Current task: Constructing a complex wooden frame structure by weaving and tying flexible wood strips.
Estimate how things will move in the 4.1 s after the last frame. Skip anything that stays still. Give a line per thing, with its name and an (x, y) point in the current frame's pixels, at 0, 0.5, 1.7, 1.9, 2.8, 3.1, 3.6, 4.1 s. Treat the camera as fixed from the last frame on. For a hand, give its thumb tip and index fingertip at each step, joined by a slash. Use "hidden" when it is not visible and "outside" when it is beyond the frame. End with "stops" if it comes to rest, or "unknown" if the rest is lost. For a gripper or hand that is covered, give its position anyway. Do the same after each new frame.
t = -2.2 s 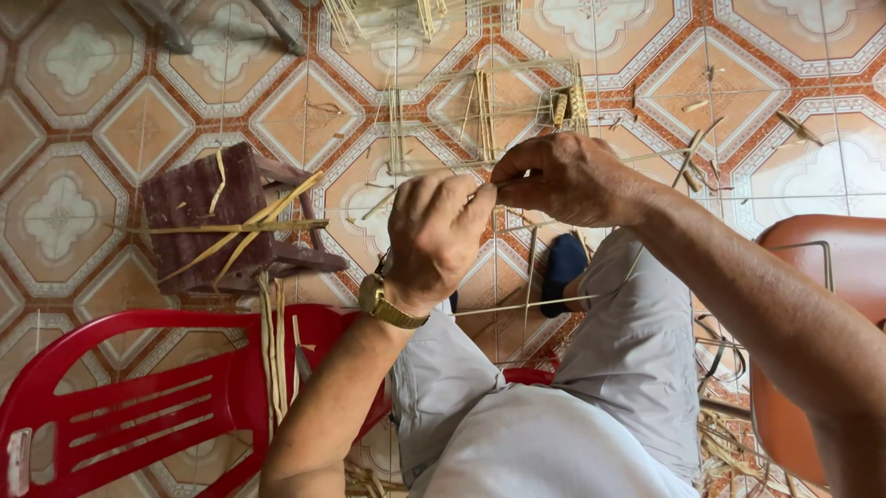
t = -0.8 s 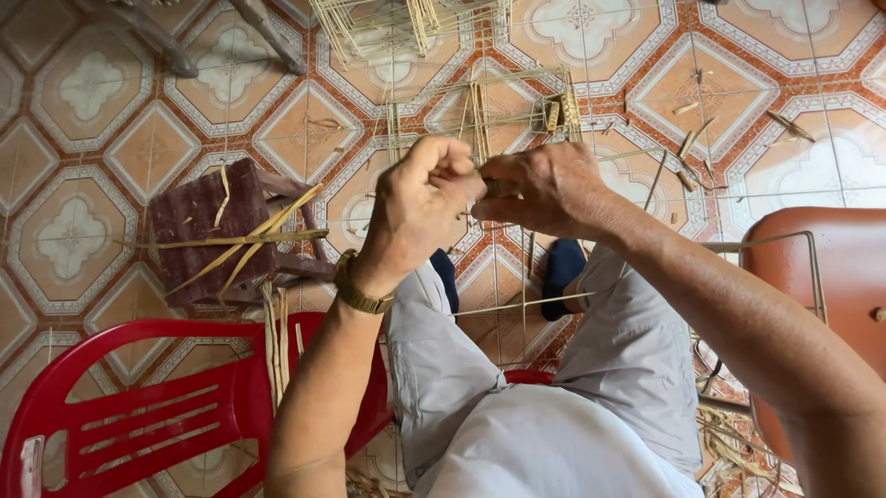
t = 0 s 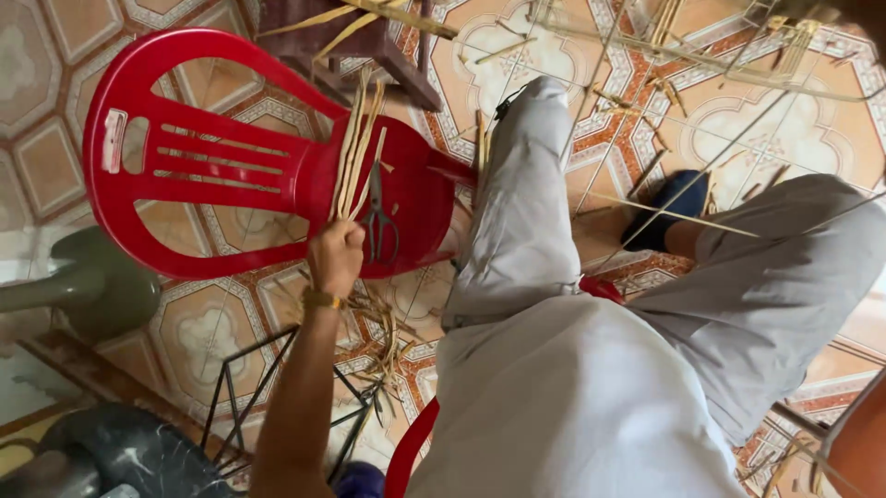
rectangular wire frame with woven handle: (699, 131) (730, 157) (748, 180) (749, 182) (738, 180) (747, 170) (750, 120) (797, 101)
dark metal scissors: (378, 219) (364, 232) (653, 147) (658, 147) (564, 53) (568, 72) (594, 276) (654, 288)
left hand: (358, 223)/(359, 226) (369, 260)/(358, 251) (625, 180)/(630, 113) (639, 178)/(643, 110) (613, 81)/(593, 46) (648, 140)/(617, 61) (615, 268)/(631, 229) (616, 301)/(659, 266)
right hand: (674, 41)/(677, 43) (775, 29)/(787, 10) (734, 29)/(754, 40) (733, 30)/(754, 43) outside outside outside outside

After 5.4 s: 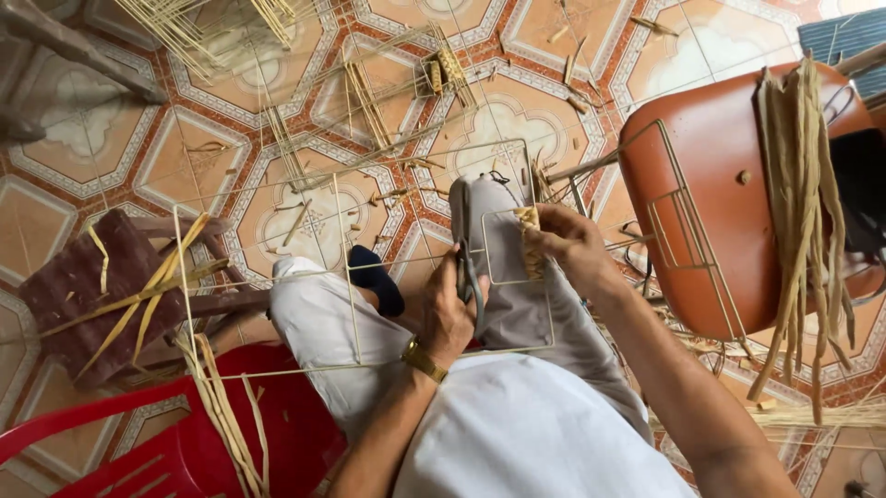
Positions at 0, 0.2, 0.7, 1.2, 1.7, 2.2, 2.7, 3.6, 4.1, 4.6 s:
rectangular wire frame with woven handle: (353, 270) (356, 270) (350, 266) (350, 261) (352, 263) (352, 263) (353, 260) (354, 260) (361, 226) (340, 209)
dark metal scissors: (468, 266) (479, 262) (490, 275) (495, 279) (497, 272) (494, 271) (494, 262) (342, 301) (284, 415) (268, 386)
left hand: (484, 278)/(460, 249) (479, 299)/(451, 250) (492, 312)/(470, 267) (495, 319)/(469, 271) (497, 312)/(466, 261) (488, 315)/(462, 262) (486, 298)/(464, 253) (368, 281)/(339, 263) (307, 417)/(271, 423) (287, 392)/(264, 386)
right hand: (531, 234)/(526, 216) (537, 231)/(527, 211) (536, 233)/(531, 212) (536, 232)/(529, 210) (536, 230)/(526, 209) (535, 230)/(526, 210) (533, 231)/(525, 213) (535, 232)/(529, 206) (565, 196)/(546, 171) unknown

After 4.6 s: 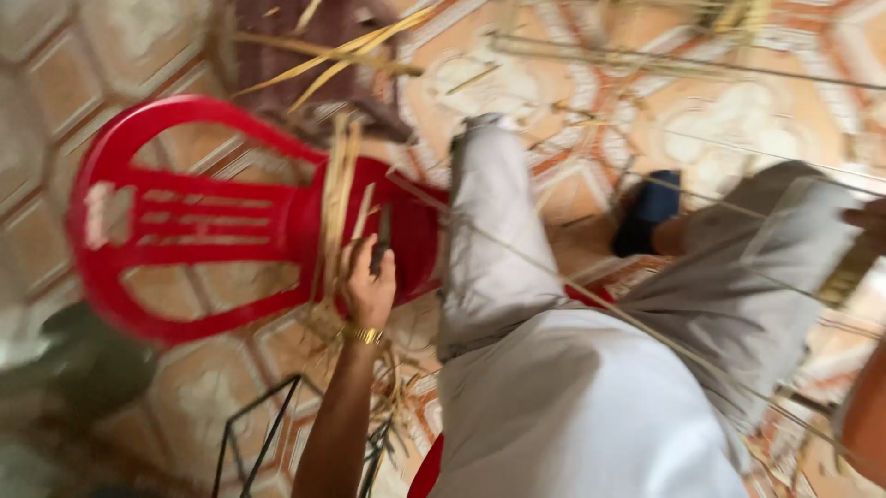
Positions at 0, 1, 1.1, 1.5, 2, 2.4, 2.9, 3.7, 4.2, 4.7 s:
rectangular wire frame with woven handle: (597, 121) outside outside (656, 152) (642, 163) (620, 208) (584, 232) (568, 226) (562, 227) (558, 226)
dark metal scissors: (382, 242) (374, 287) (373, 293) (368, 318) (368, 318) (368, 318) (368, 318) hidden hidden hidden
left hand: (394, 258)/(379, 239) (553, 24)/(566, 34) (536, 38)/(560, 43) (482, 208)/(498, 200) (483, 249)/(496, 245) (487, 313)/(501, 310) (524, 282)/(521, 261) (553, 217)/(546, 208) (562, 231)/(555, 223) (559, 231)/(552, 222)

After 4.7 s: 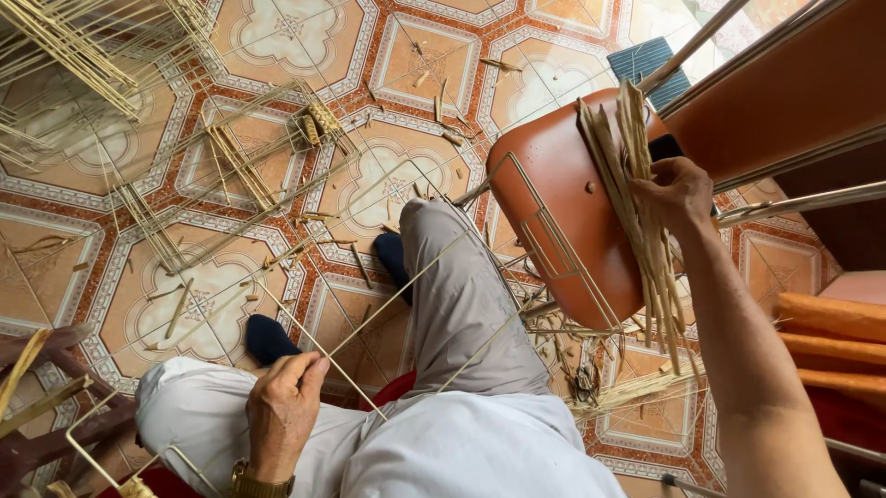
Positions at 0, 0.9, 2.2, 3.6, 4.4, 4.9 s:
rectangular wire frame with woven handle: (321, 354) (327, 355) (336, 367) stops
long flat pale fiber strip: hidden (679, 202) (642, 164) (707, 151) (734, 140) (743, 200)
left hand: (322, 360)/(315, 355) (319, 358)/(312, 353) (396, 303)/(391, 288) (647, 199)/(648, 209) (624, 138)/(626, 149) (69, 107)/(37, 87)
right hand: (635, 183)/(649, 172) (667, 148)/(667, 152) (629, 158)/(622, 157) (692, 90)/(664, 115) (727, 132)/(713, 155) (708, 158)/(682, 193)

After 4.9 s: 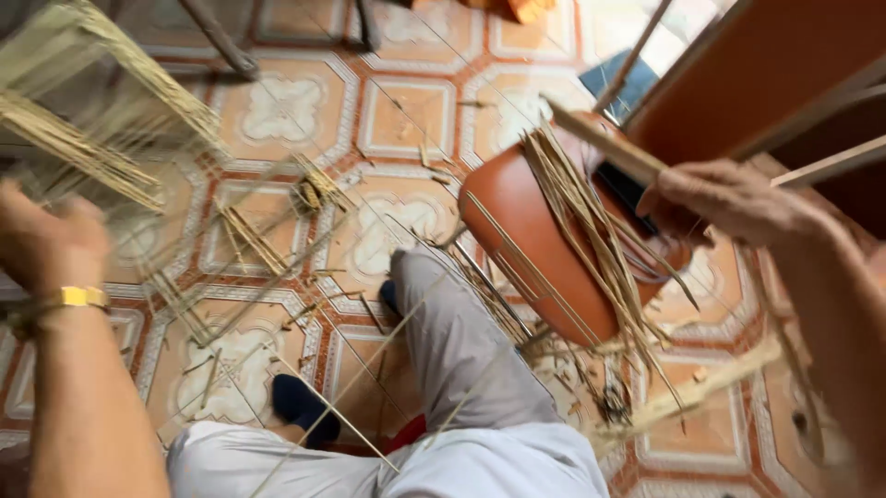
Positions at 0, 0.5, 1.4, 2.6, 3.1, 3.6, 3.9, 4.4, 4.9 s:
rectangular wire frame with woven handle: (325, 408) (325, 408) (325, 408) (325, 408) (325, 408) (325, 408) (325, 408) (339, 399) (353, 383)
long flat pale fiber strip: (706, 214) (406, 325) (405, 319) (229, 359) (184, 406) (135, 433) (139, 436) outside (313, 447)
left hand: (90, 192)/(64, 179) (306, 304)/(313, 290) (114, 371)/(119, 378) outside outside unknown
right hand: (664, 178)/(650, 212) (371, 308)/(385, 339) (349, 276)/(357, 293) (330, 402)/(334, 419) (402, 458)/(404, 468) (379, 493)/(375, 494) (373, 487)/(375, 475) (266, 315)/(262, 310) (292, 302)/(291, 299)

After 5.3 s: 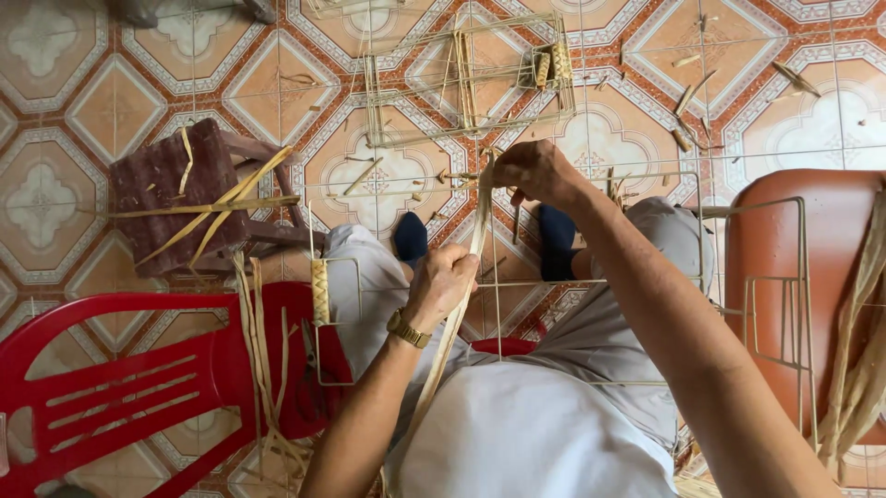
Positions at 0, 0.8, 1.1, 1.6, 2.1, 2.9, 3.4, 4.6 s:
dark metal scissors: (307, 357) (307, 357) (305, 371) (259, 414) (482, 252) (490, 258) (293, 384) (305, 377)
long flat pale fiber strip: (454, 315) (543, 295) (546, 327) (498, 325) (503, 318) (504, 333) (483, 339) (463, 326)
left hand: (474, 253)/(473, 266) (325, 368)/(319, 360) (328, 396)/(313, 387) (294, 423)/(277, 425) (481, 286)/(465, 245) (487, 277)/(483, 260) (314, 391)/(278, 392) (436, 409)/(427, 410)
right hand: (498, 165)/(496, 171) (527, 150)/(529, 161) (529, 174)/(525, 181) (519, 196)/(515, 202) (523, 199)/(520, 204) (514, 210)/(510, 211) (518, 201)/(513, 204) (543, 196)/(543, 204)

